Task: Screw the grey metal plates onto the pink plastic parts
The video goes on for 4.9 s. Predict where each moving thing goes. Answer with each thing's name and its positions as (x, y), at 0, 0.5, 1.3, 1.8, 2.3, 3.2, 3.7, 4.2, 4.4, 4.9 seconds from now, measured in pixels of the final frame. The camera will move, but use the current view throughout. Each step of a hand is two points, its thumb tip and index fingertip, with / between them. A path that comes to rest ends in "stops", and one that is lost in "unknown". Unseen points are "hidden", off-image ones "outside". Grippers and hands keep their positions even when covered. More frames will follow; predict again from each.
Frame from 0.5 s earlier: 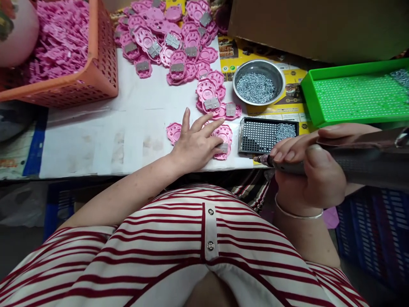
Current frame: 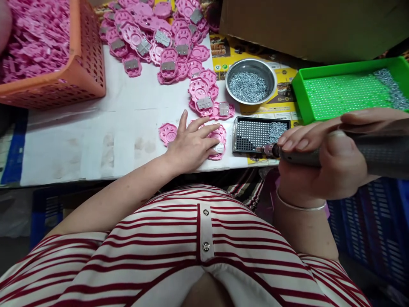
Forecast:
grey electric screwdriver: (361, 152) (336, 126) (344, 132) (323, 134) (321, 133) hidden hidden hidden hidden (337, 148)
left hand: (214, 148)/(219, 145) (221, 152)/(222, 150) (222, 151)/(222, 149) (220, 151)/(223, 149) (218, 151)/(223, 148) (220, 151)/(223, 149) (220, 151)/(223, 149) (226, 158)/(230, 157) (226, 158)/(232, 158) (225, 156)/(230, 144)
right hand: (323, 130)/(313, 143) (282, 106)/(283, 103) (301, 107)/(299, 112) (270, 128)/(265, 145) (264, 134)/(260, 124) unknown

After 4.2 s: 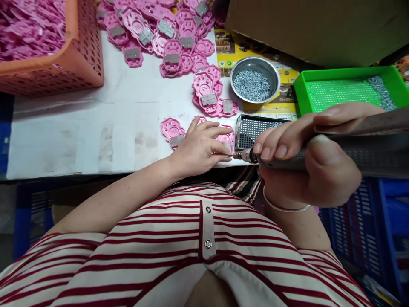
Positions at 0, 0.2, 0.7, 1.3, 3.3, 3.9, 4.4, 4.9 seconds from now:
grey electric screwdriver: hidden (364, 155) (352, 148) (326, 130) (334, 123) (344, 118) (364, 131) (355, 147)
left hand: (228, 156)/(232, 155) (228, 156)/(234, 156) (227, 154)/(232, 142) (224, 148)/(225, 146) (223, 149)/(224, 148) (225, 149)/(226, 148) (232, 155)/(237, 137) (232, 157)/(232, 157)

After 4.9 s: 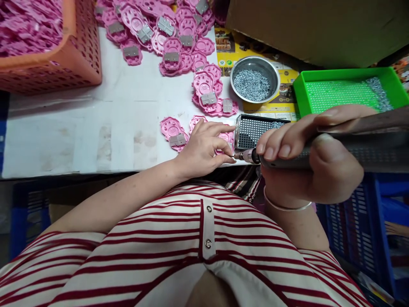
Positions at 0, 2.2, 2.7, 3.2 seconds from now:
grey electric screwdriver: (355, 148) hidden hidden (353, 122)
left hand: (232, 157)/(231, 156) (225, 153)/(227, 144) stops

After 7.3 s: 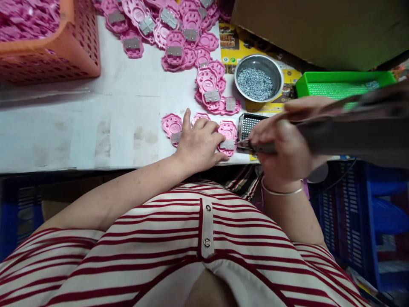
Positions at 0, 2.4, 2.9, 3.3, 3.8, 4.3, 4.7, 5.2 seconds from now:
grey electric screwdriver: hidden hidden hidden (367, 153) (352, 156) (359, 161) (369, 144) (350, 121)
pink plastic part with metal plate: (228, 138) (228, 139) (229, 137) (209, 86) stops
pink plastic part with metal plate: (201, 122) (201, 122) (201, 122) (201, 122) (202, 130) (205, 130) (226, 141) (226, 140)
left hand: (227, 152)/(224, 141) (227, 149)/(225, 138) (228, 154)/(227, 139) (219, 106)/(217, 74) (205, 141)/(209, 124) (210, 138)/(208, 135) (230, 150)/(227, 145) (229, 150)/(226, 145)

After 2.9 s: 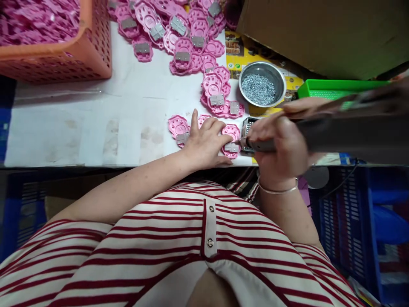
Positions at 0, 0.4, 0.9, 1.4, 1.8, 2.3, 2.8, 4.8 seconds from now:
grey electric screwdriver: hidden (361, 159) (348, 161) (354, 166) (365, 151) (347, 128) (359, 142) hidden
pink plastic part with metal plate: (231, 141) (213, 91) stops
pink plastic part with metal plate: (206, 125) (206, 125) (205, 133) (208, 133) (228, 144) stops
left hand: (230, 157)/(229, 143) (223, 110)/(221, 80) (208, 143)/(212, 127) (213, 141)/(211, 138) (232, 153)/(229, 148) (231, 153)/(228, 148) (230, 152)/(228, 148) (224, 148)/(228, 147)

